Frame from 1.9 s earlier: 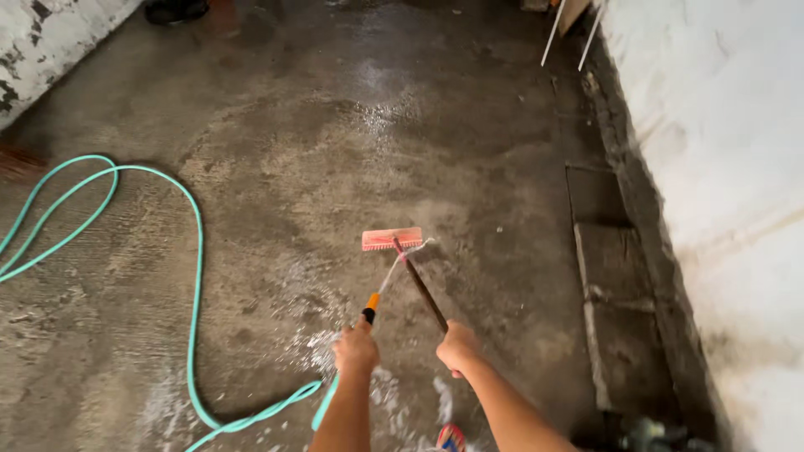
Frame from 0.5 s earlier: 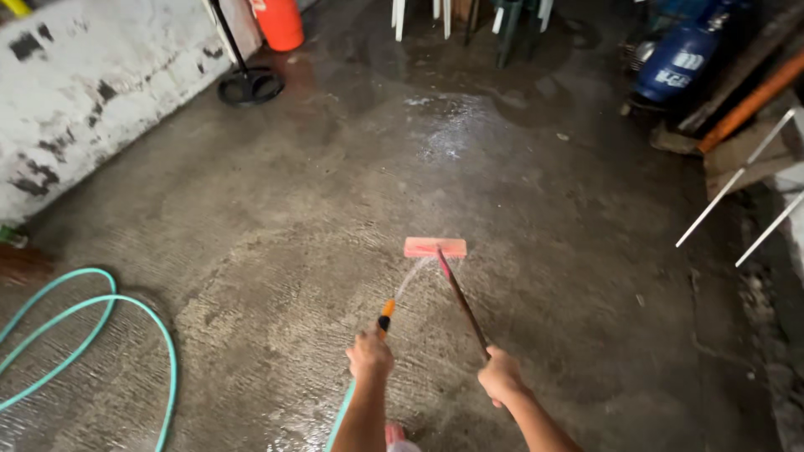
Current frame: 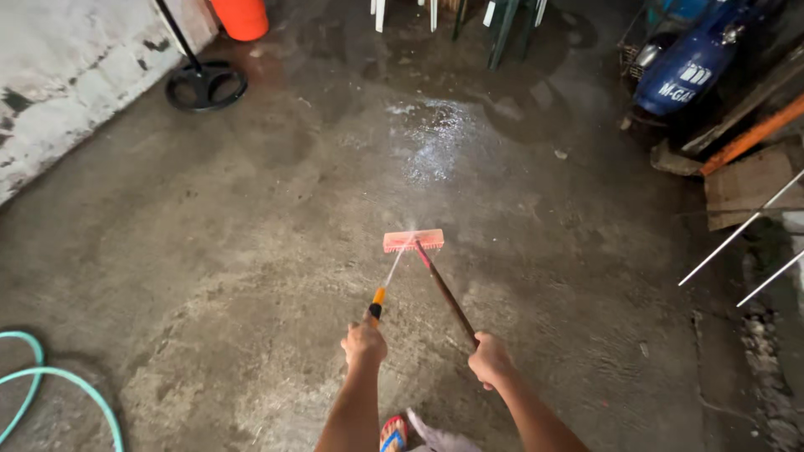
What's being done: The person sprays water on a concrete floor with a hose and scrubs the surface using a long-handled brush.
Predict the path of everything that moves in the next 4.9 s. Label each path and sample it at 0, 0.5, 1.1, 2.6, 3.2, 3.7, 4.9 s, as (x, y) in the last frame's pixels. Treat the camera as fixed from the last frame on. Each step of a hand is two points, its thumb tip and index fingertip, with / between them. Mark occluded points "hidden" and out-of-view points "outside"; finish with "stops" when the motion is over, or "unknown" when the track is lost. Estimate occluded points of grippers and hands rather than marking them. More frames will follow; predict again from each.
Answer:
long-handled pink scrub brush: (440, 281) (478, 198) (499, 119) (488, 64) (469, 60) (449, 40) (421, 43)
green hose with orange spray nozzle: (376, 308) (420, 216) (448, 141) (473, 78) (468, 72) (469, 64) (444, 51)
left hand: (372, 331)/(367, 308) (416, 229)/(410, 217) (450, 155)/(442, 148) (487, 84)/(473, 82) (486, 76)/(467, 76) (483, 65)/(472, 69) (462, 56)/(446, 53)
right hand: (479, 358)/(479, 334) (513, 252)/(507, 241) (532, 153)/(527, 151) (538, 67)/(529, 66) (526, 58)/(511, 56) (492, 37)/(480, 39) (457, 40)/(448, 44)

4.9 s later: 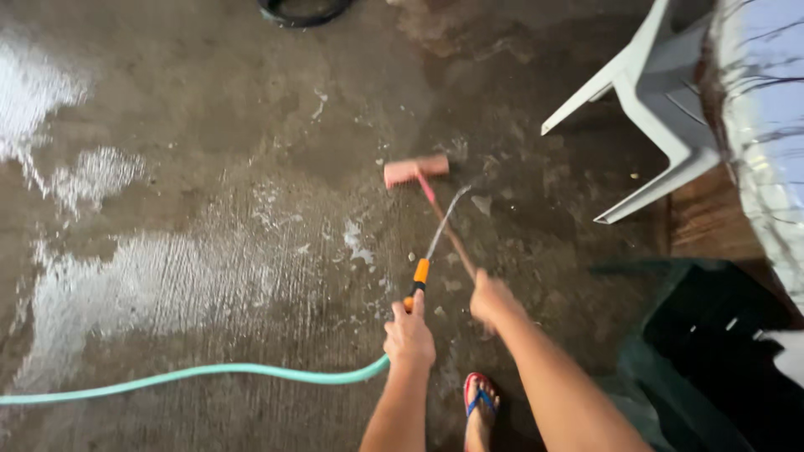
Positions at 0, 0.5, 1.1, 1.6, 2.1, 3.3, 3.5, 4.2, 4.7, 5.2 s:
long-handled pink scrub brush: (445, 223) (472, 244) (511, 237) (474, 259) (460, 230) (402, 226) (411, 285) (402, 288) (430, 307) (451, 250)
green hose with orange spray nozzle: (418, 282) (436, 277) (435, 263) (427, 272) (408, 284) (357, 298) (357, 305) (359, 315) (397, 312) (430, 333)
left hand: (413, 324)/(417, 288) (436, 319)/(436, 284) (438, 309)/(436, 275) (427, 310)/(426, 276) (409, 328)/(408, 293) (367, 342)/(358, 308) (362, 341)/(354, 310) (361, 343)/(356, 328) (396, 356)/(393, 319) (433, 375)/(430, 338)
right hand: (481, 295)/(482, 276) (519, 331)/(518, 305) (551, 325)/(542, 294) (512, 351)/(513, 315) (498, 311)/(495, 283) (434, 296)/(434, 269) (469, 375)/(462, 336) (460, 378)/(452, 339) (478, 385)/(474, 343) (478, 325)/(478, 305)

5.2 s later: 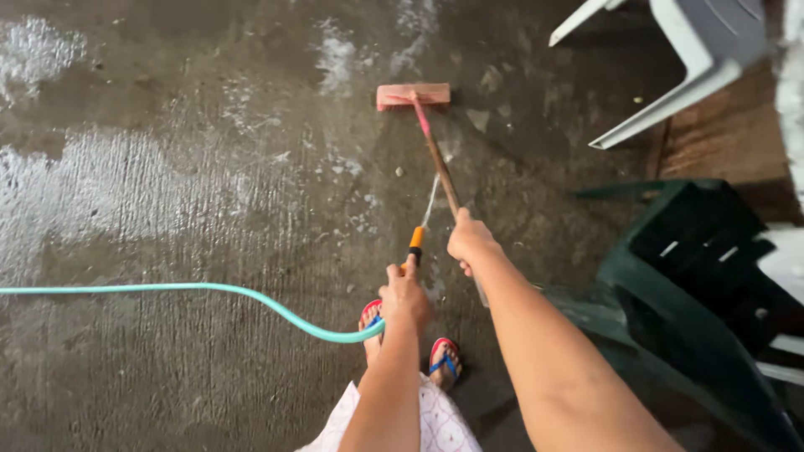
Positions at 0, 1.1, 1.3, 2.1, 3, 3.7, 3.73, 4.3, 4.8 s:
long-handled pink scrub brush: (441, 167) (384, 270) (357, 248) (326, 223) (274, 176) (294, 163) (294, 162) (271, 128) (211, 124)
green hose with orange spray nozzle: (415, 250) (328, 270) (313, 271) (282, 261) (234, 223) (216, 161) (217, 163) (201, 169) (175, 183)
left hand: (415, 290)/(414, 255) (340, 301)/(328, 275) (321, 311)/(309, 280) (285, 291)/(280, 267) (241, 261)/(234, 230) (223, 199)/(206, 169) (223, 201)/(205, 171) (210, 213)/(193, 179) (179, 218)/(171, 192)
right hand: (463, 244)/(464, 225) (447, 345)/(446, 310) (403, 325)/(403, 300) (372, 293)/(376, 266) (316, 245)/(314, 222) (337, 239)/(339, 211) (339, 245)/(341, 217) (313, 205)/(314, 180) (239, 189)/(242, 168)

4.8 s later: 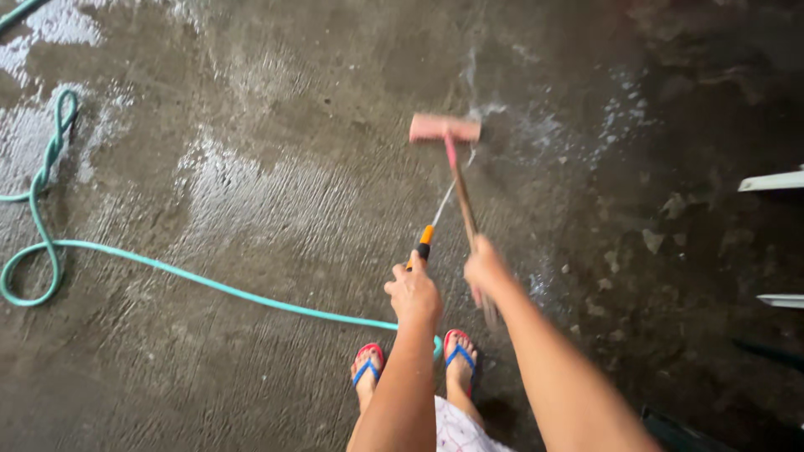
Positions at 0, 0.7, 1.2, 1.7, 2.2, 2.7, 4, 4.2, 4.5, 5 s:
long-handled pink scrub brush: (464, 201) (445, 226) (443, 264) (467, 201) (522, 186) (559, 227) (367, 271) (360, 225) (363, 193) (347, 152)
green hose with orange spray nozzle: (423, 247) (416, 267) (408, 261) (415, 245) (472, 253) (511, 236) (285, 236) (280, 230) (277, 212) (276, 200)
left hand: (421, 281)/(415, 252) (410, 298)/(404, 271) (406, 287)/(404, 275) (414, 279)/(414, 263) (469, 280)/(470, 268) (505, 267)/(505, 254) (276, 271)/(279, 240) (273, 267)/(274, 237) (270, 253)/(268, 222) (265, 237)/(267, 208)
right hand: (475, 268)/(474, 245) (462, 304)/(466, 283) (475, 361)/(479, 334) (492, 289)/(497, 257) (535, 264)/(544, 236) (580, 326)/(585, 295) (375, 352)/(382, 329) (368, 293)/(373, 275) (366, 273)/(371, 251) (352, 222)/(360, 204)

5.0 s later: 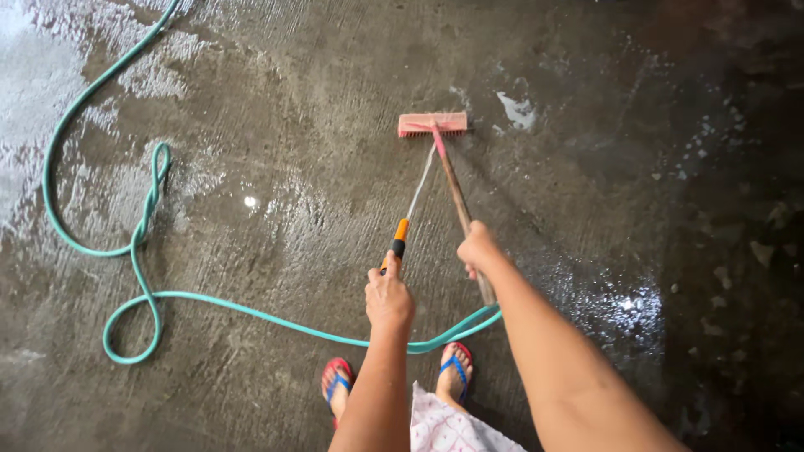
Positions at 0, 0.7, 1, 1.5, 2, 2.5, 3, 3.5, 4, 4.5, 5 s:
long-handled pink scrub brush: (455, 188) (404, 177) (393, 254) (420, 180) (462, 209) (388, 251) (399, 237) (425, 151) (462, 265) (469, 292) (484, 199)
green hose with orange spray nozzle: (398, 244) (332, 223) (327, 227) (334, 226) (368, 231) (328, 239) (335, 225) (346, 224) (422, 252) (406, 251) (389, 245)
left hand: (392, 283)/(389, 253) (318, 267)/(325, 234) (312, 266)/(322, 234) (317, 270)/(330, 235) (349, 273)/(362, 241) (316, 280)/(323, 250) (325, 265)/(333, 234) (333, 269)/(343, 237) (406, 289)/(419, 264) (392, 290)/(404, 262) (374, 285)/(387, 258)
right hand: (466, 259)/(468, 239) (403, 242)/(409, 234) (394, 342)/(408, 317) (427, 253)/(439, 232) (449, 277)/(468, 257) (382, 356)/(398, 328) (408, 335)/(420, 307) (435, 226)/(446, 209) (440, 372)/(466, 342) (458, 405)/(472, 378) (469, 270)/(484, 247)

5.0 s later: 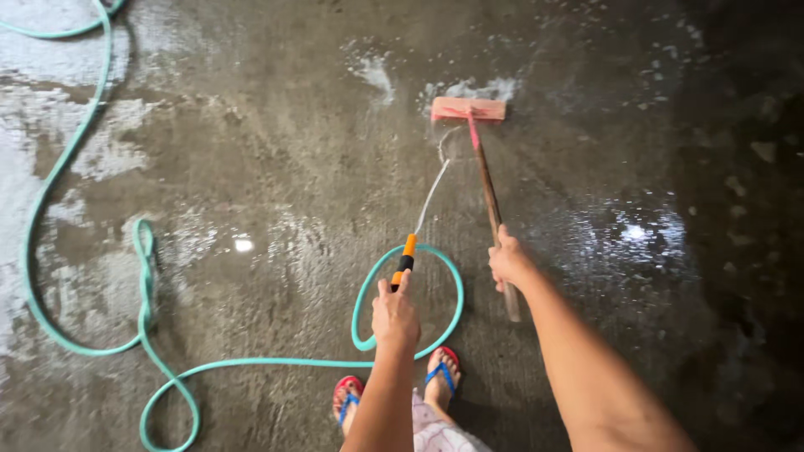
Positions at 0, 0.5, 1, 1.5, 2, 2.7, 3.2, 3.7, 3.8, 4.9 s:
long-handled pink scrub brush: (487, 182) (364, 297) (308, 207) (299, 221) (326, 282) (284, 284) (319, 273) (324, 197) (326, 204) (448, 235)
green hose with orange spray nozzle: (407, 259) (326, 271) (254, 274) (243, 282) (246, 287) (222, 298) (232, 290) (281, 274) (278, 269) (380, 234)
left hand: (405, 304)/(409, 273) (321, 316)/(325, 285) (245, 326)/(251, 288) (243, 329)/(245, 295) (248, 330)/(247, 296) (225, 337)/(224, 306) (235, 334)/(235, 300) (277, 317)/(280, 283) (280, 321)/(284, 283) (380, 274)/(383, 244)
right hand: (494, 259)/(500, 230) (402, 390)/(407, 348) (321, 280)/(334, 253) (327, 299)/(328, 270) (358, 378)/(361, 345) (314, 383)/(315, 347) (362, 383)/(363, 348) (347, 283)/(358, 253) (356, 294)/(367, 261) (485, 324)/(485, 292)

